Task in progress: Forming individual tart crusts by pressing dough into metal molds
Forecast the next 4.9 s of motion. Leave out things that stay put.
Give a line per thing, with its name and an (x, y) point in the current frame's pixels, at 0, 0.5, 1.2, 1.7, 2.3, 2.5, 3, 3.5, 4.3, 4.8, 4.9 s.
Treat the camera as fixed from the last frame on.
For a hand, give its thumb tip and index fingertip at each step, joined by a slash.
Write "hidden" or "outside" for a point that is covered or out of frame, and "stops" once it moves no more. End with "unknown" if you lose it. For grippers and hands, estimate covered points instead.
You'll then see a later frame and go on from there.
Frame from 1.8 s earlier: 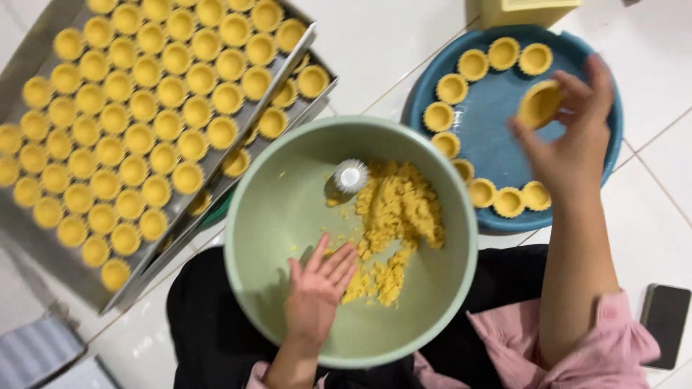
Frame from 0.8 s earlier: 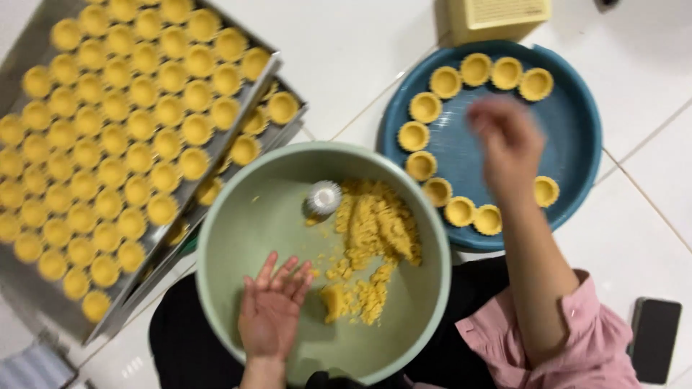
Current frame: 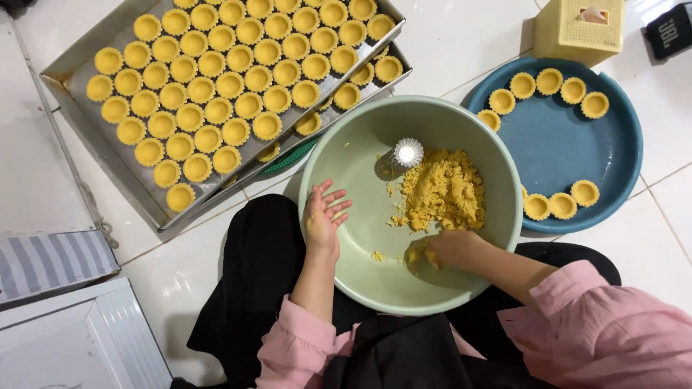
stack of fluted metal molds: (407, 153) (407, 153) (407, 153) (407, 153) (407, 153) (407, 153) (403, 152) (399, 151) (397, 144) (382, 148) (375, 154)
lump of yellow dough: (431, 257) (370, 235) (390, 220) (391, 216) (375, 240) hidden hidden hidden hidden hidden hidden
left hand: (313, 187)/(328, 180) (377, 196)/(380, 193) (360, 196)/(358, 185) (392, 208)/(386, 205) (354, 200)/(379, 188) (347, 198)/(398, 196) (320, 199)/(337, 196) (330, 196)/(352, 193) stops
right hand: (442, 256)/(440, 255) (379, 223)/(374, 230) (374, 216)/(386, 227) (398, 221)/(398, 206) (363, 232)/(374, 185) (368, 228)/(370, 198) (414, 152)/(423, 155) (412, 149)/(421, 148) (412, 144)/(420, 140) (382, 153)/(399, 133) (374, 159)/(385, 141)

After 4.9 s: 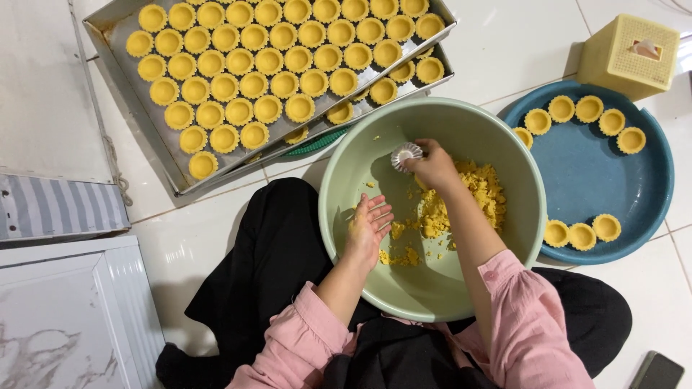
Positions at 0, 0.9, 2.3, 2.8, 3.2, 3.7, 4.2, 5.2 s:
stack of fluted metal molds: (407, 158) (380, 208) (373, 204) (370, 203) (367, 198) (363, 200) (361, 193) (414, 161)
lump of yellow dough: hidden (415, 231) (437, 241) hidden hidden hidden hidden hidden
left hand: (361, 195)/(382, 196) (393, 198)/(382, 189) (371, 191)/(369, 195) (367, 187)/(366, 196) (364, 187)/(361, 197) (361, 188)/(356, 199) (361, 187)/(355, 194) (372, 202)/(359, 190)
right hand: (405, 163)/(418, 146) (386, 221)/(383, 202) (428, 204)/(419, 217) (412, 201)/(407, 172) (420, 195)/(420, 187) (409, 257)/(417, 265) (381, 271)/(374, 253) (411, 268)/(395, 243)

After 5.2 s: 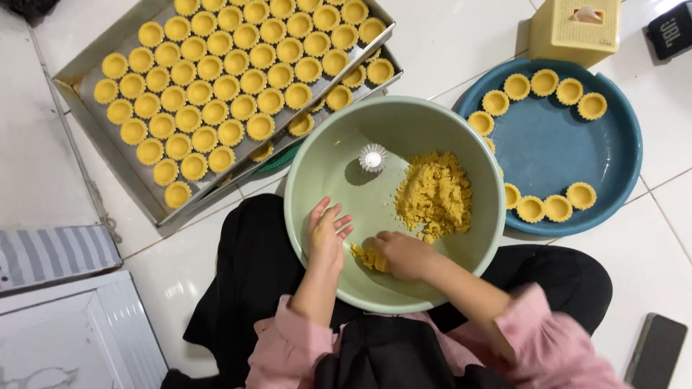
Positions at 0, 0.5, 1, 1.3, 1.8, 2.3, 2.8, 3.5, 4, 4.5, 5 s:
single fluted metal mold: hidden hidden hidden hidden hidden (365, 217) (374, 212) (378, 222) stops
lump of yellow dough: hidden (412, 242) (391, 220) (379, 208) (391, 209) (404, 211) (377, 216) (378, 220) (381, 221) (380, 217) (375, 223)
left hand: (337, 206)/(326, 197) (339, 201)/(337, 195) (333, 196)/(331, 189) (326, 199)/(324, 191) (333, 200)/(331, 192) (363, 220)/(366, 200) (378, 221)/(377, 202) (381, 225)/(380, 210) (378, 228)/(371, 209) (375, 221)/(377, 205) (372, 232)/(374, 217)
right hand: (387, 265)/(371, 243) (408, 237)/(395, 234) (358, 249)/(353, 234) (370, 187)/(362, 199) (396, 158)/(400, 158) (404, 230)/(405, 194) (380, 228)/(385, 205) (389, 221)/(383, 209) (388, 224)/(384, 211) (386, 220)/(386, 210) (388, 227)/(388, 212)

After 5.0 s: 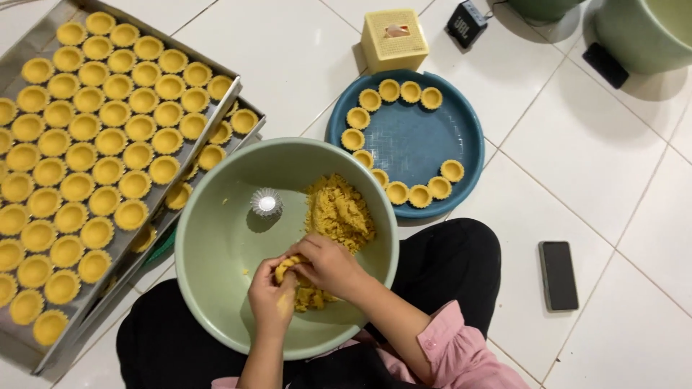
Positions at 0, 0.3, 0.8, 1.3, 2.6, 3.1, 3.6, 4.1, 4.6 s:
single fluted metal mold: (290, 269) (292, 263) (296, 270) (294, 268) (302, 272) (306, 281) (304, 284) (303, 283) (305, 278)
lump of yellow dough: (289, 267) (291, 260) (296, 269) (292, 266) (301, 269) (306, 280) (304, 283) (302, 282) (305, 277)
left hand: (291, 276)/(287, 261) (299, 270)/(287, 254) (297, 274)/(294, 260) (297, 273)/(293, 258) (298, 277)/(300, 259) (309, 272)/(304, 255) (311, 272)/(308, 256) (304, 285)/(308, 262) (318, 282)/(311, 264)
right hand: (300, 267)/(294, 253) (296, 261)/(296, 249) (301, 265)/(292, 256) (305, 259)/(295, 253) (297, 279)/(299, 260) (324, 388)/(281, 326) (323, 388)/(276, 333) (321, 380)/(277, 333) (325, 366)/(293, 316)

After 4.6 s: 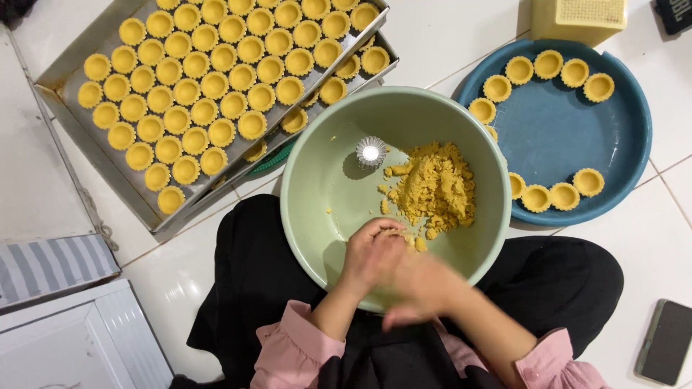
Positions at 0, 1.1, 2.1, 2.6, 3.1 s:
left hand: (403, 245)/(401, 226) (395, 241)/(395, 223) (396, 231)/(392, 216) (396, 234)/(393, 218) (391, 244)/(393, 203)
right hand: (387, 325)/(370, 268) (386, 294)/(384, 232) (373, 336)/(352, 274) (391, 233)/(396, 206) (401, 230)/(405, 224)

